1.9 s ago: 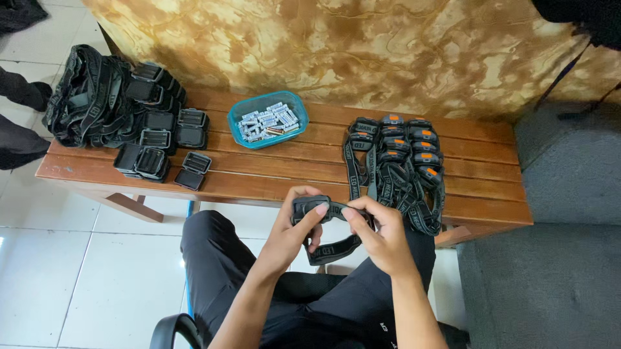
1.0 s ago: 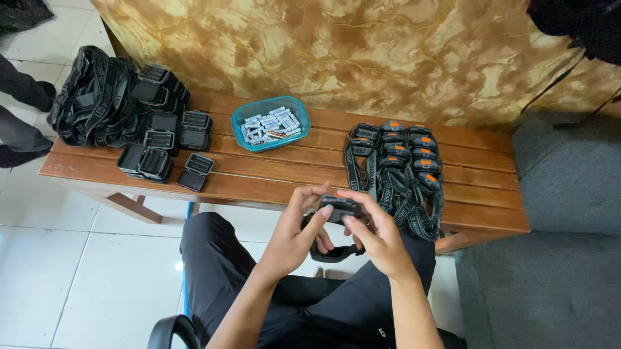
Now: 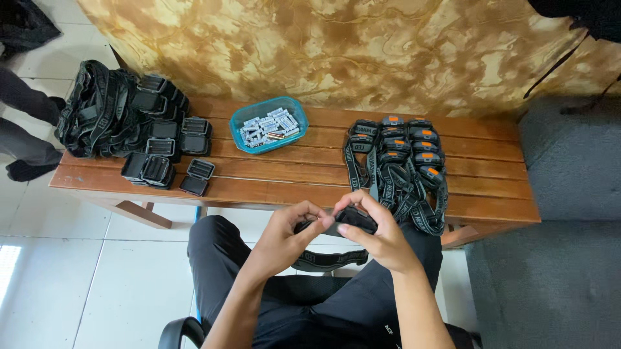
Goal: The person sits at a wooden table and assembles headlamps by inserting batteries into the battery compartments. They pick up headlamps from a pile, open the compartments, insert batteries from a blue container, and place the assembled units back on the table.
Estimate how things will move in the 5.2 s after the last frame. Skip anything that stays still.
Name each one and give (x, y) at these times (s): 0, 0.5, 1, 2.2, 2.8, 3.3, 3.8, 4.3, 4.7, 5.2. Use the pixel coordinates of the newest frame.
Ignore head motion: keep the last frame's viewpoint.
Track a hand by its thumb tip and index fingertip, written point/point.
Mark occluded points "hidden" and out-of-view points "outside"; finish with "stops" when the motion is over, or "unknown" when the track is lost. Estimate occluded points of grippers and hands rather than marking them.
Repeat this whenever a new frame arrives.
black headlamp with orange button and strap: (355, 221) (357, 222) (355, 225) (351, 225) (337, 226) (375, 186) (383, 176) (425, 168) (432, 155) (359, 150)
left hand: (329, 220)/(332, 219) (330, 223)/(331, 226) (328, 223)/(331, 225) (327, 217)/(323, 227) (318, 206)/(316, 204) (305, 212)/(309, 210) (304, 218)/(303, 205) (360, 228)/(357, 219) (359, 189)/(357, 163) (360, 188)/(353, 173)
right hand: (336, 226)/(336, 204) (337, 230)/(339, 205) (334, 229)/(336, 212) (334, 230)/(334, 220) (328, 215)/(325, 217) (359, 188)/(364, 173) (362, 177)/(378, 158) (412, 169)/(427, 153) (423, 168)/(437, 137) (361, 158)/(359, 138)

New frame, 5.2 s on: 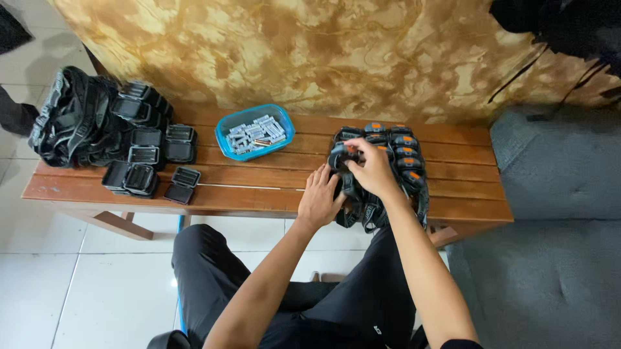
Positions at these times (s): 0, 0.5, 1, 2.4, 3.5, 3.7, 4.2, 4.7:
open black headlamp housing: (182, 185) (182, 185) (182, 185) (182, 185) (209, 182) (226, 184) (297, 176) (299, 176)
left hand: (344, 192)/(338, 177) (340, 187)/(338, 176) (343, 190)/(345, 180) (277, 187)/(277, 180) (218, 188)/(202, 175) (240, 191)/(212, 172) (308, 187)/(294, 159) (295, 173)/(294, 166)
right hand: (345, 163)/(343, 143) (345, 166)/(342, 150) (349, 165)/(346, 153) (294, 193)/(297, 173) (295, 193)/(299, 174) (295, 193)/(299, 174) (310, 184)/(308, 182) (309, 172)/(305, 166)

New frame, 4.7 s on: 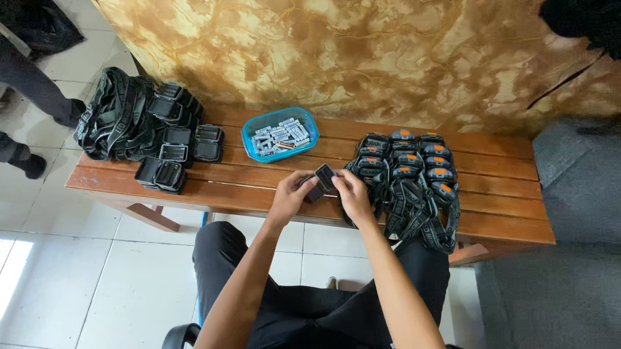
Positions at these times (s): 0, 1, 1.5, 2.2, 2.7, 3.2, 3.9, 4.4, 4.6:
open black headlamp housing: (321, 182) (321, 172) (321, 174) (320, 176) (317, 174) (308, 178) stops
left hand: (317, 179)/(316, 171) (316, 186)/(313, 169) (312, 183)/(313, 169) (319, 184)/(316, 176) (313, 174)/(310, 171) (308, 176)/(305, 177) stops
right hand: (332, 178)/(328, 171) (329, 181)/(334, 174) (329, 187)/(332, 175) (329, 185)/(328, 180) (329, 178)/(330, 178) (294, 132)/(295, 132) (289, 140)/(290, 141) (280, 151)/(283, 145) (282, 150)/(282, 146)

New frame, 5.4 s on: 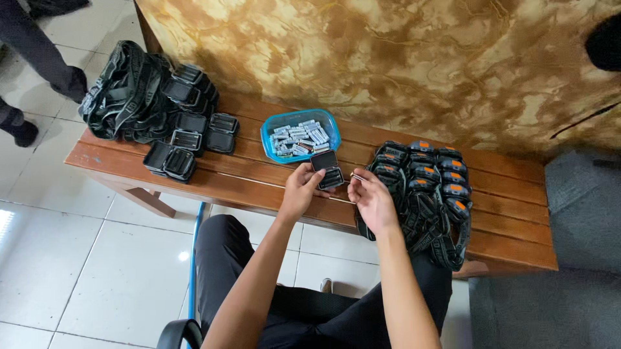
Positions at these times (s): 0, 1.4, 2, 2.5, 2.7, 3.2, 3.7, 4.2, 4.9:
open black headlamp housing: (327, 170) (334, 175) (336, 177) (339, 177) (339, 178) (341, 177) (338, 175) stops
black and copper battery: (358, 177) (353, 182) hidden hidden hidden hidden hidden (348, 188) (349, 182)
left hand: (324, 171)/(323, 169) (330, 175)/(326, 180) (335, 180)/(330, 183) (334, 178)/(334, 181) (333, 178)/(334, 181) (331, 178)/(334, 180) (330, 176)/(334, 177) (333, 177)/(333, 181) (330, 176)/(328, 178)
right hand: (363, 181)/(356, 170) (355, 185)/(362, 183) (340, 192)/(340, 186) (338, 192)/(337, 186) (338, 191)/(339, 185) (337, 192)/(340, 187) (334, 193)/(338, 182) (335, 191)/(340, 182) (336, 188)/(338, 183)

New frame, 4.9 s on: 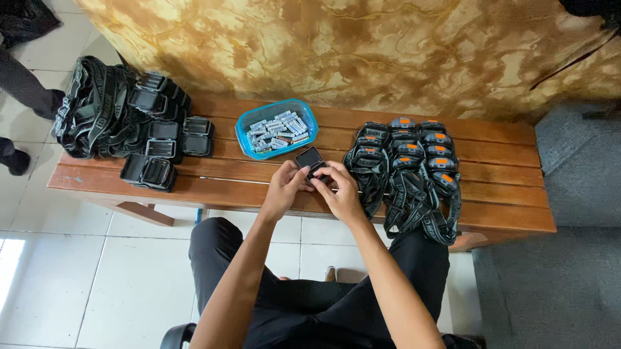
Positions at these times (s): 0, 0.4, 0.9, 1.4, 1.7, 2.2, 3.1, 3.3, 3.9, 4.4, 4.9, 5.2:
right hand: (314, 180)/(316, 174) (326, 171)/(324, 167) (331, 172)/(327, 166) (317, 180)/(317, 172) (318, 178)/(326, 156) (314, 182)/(323, 160) (316, 179)/(321, 160) (322, 173)/(320, 160) (317, 179)/(320, 161) (316, 178)/(321, 163) stops

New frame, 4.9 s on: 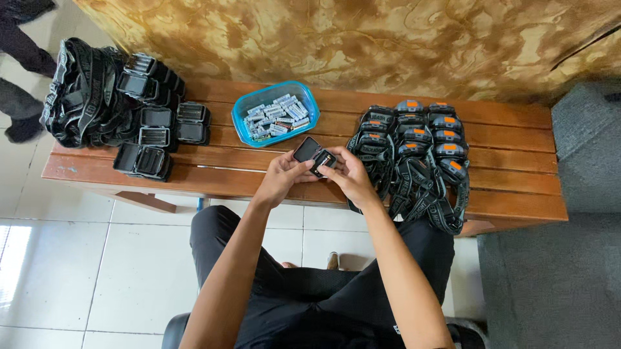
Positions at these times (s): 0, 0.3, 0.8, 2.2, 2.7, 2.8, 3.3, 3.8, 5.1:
open black headlamp housing: (315, 156) (317, 157) (314, 154) (321, 171) (321, 165) (321, 165) (327, 171) (314, 167) (299, 160)
black and copper battery: (325, 160) (328, 160) (326, 160) hidden (339, 169) (339, 169) (353, 173) (332, 171) (310, 166)
left hand: (315, 161)/(312, 156) (318, 162)/(315, 157) (315, 158)/(312, 154) (320, 171)/(330, 160) (320, 164)/(330, 159) (320, 164)/(328, 159) (339, 161)/(340, 177) (323, 166)/(323, 168) (296, 153)/(304, 161)
right hand: (320, 169)/(323, 151) (319, 168)/(325, 153) (320, 166)/(328, 153) (347, 171)/(347, 166) (344, 160)/(341, 156) (344, 159)/(341, 155) (355, 172)/(355, 145) (330, 167)/(331, 154) (288, 116)/(294, 111)

